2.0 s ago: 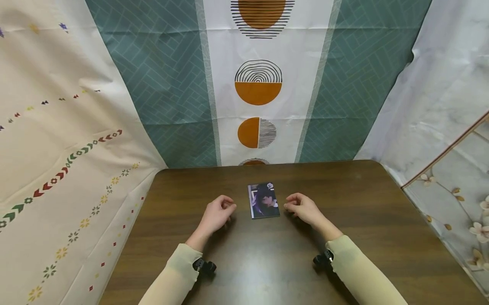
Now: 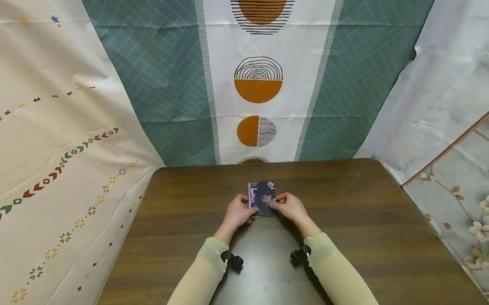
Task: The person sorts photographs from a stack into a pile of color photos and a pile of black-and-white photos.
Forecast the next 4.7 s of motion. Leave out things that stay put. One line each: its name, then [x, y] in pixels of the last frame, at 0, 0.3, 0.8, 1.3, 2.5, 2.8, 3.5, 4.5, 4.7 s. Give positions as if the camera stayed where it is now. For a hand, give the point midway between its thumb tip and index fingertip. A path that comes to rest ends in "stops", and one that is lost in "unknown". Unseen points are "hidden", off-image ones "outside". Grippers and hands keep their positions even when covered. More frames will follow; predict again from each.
purple close-up portrait photo: [263, 199] [262, 199] [263, 197] [262, 196] [223, 200] [211, 202] [203, 203] stops
left hand: [251, 205] [250, 204] [249, 205] [248, 203] [207, 207] [195, 208] [189, 210] [189, 215] [189, 215]
right hand: [273, 204] [273, 203] [272, 203] [271, 199] [231, 202] [218, 206] [210, 210] stops

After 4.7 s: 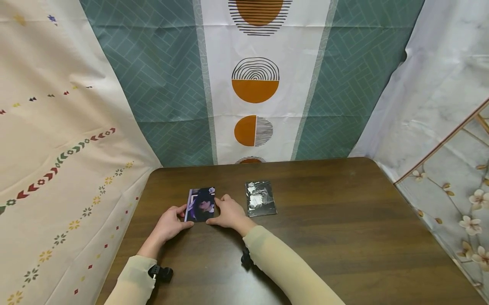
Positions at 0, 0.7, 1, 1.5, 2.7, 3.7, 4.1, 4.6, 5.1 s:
left hand: [187, 215] [187, 215] [188, 214] [187, 208] [247, 209] stops
right hand: [208, 210] [210, 211] [212, 209] [226, 199] [274, 208] stops

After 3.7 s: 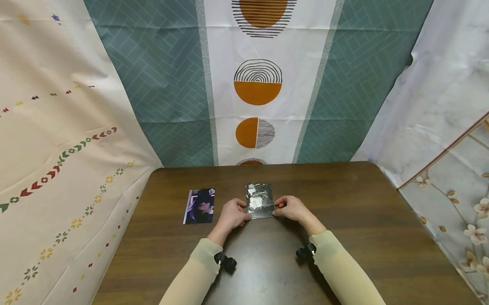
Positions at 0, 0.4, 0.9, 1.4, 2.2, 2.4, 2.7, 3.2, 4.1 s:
dark black-and-white photo: [260, 201] [260, 201] [260, 201] [260, 202] [259, 200] [259, 199] [259, 198] [260, 195] [277, 192]
left hand: [247, 213] [246, 213] [246, 214] [246, 214] [246, 212] [246, 211] [246, 210] [247, 206] [267, 202]
right hand: [272, 211] [272, 211] [272, 211] [271, 211] [271, 209] [270, 209] [270, 208] [271, 204] [286, 203]

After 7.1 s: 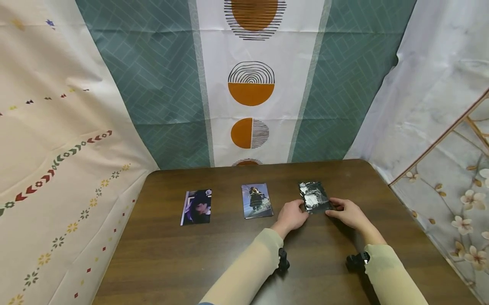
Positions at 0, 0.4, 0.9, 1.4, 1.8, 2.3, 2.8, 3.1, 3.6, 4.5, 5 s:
left hand: [304, 207] [299, 206] [284, 204] [250, 199] [241, 208] stops
right hand: [326, 206] [320, 201] [298, 199] [275, 204] [269, 207] stops

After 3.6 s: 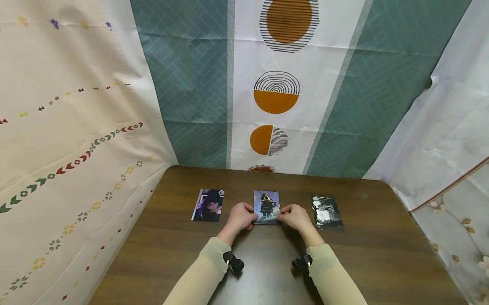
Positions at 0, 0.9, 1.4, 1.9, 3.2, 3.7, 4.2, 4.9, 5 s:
blue photo of a woman in a black dress: [267, 208] [267, 207] [267, 208] [267, 206] [262, 203] [250, 202] [240, 202] [219, 202] [217, 202]
left hand: [254, 215] [255, 215] [255, 214] [254, 212] [248, 209] [236, 209] [225, 208] [204, 210] [202, 210]
right hand: [278, 216] [279, 216] [278, 215] [278, 213] [272, 212] [260, 213] [249, 212] [229, 212] [226, 212]

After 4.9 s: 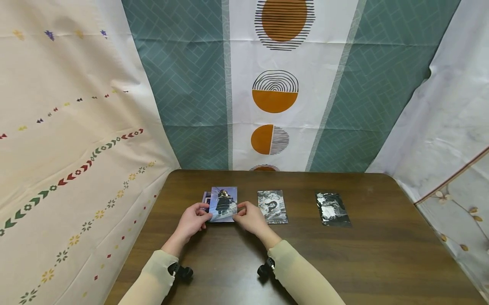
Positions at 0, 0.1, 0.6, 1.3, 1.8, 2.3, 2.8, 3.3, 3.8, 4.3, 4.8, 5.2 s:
blue photo of a woman in a black dress: [223, 204] [221, 204] [216, 204] stops
left hand: [208, 212] [206, 212] [200, 211] [198, 213] [197, 214] [197, 214] [198, 213] [198, 212] [198, 211] [198, 210] [198, 207] [206, 204]
right hand: [233, 213] [231, 213] [223, 214] [221, 216] [221, 217] [221, 217] [221, 217] [221, 217] [221, 217] [222, 217] [223, 216] [229, 211]

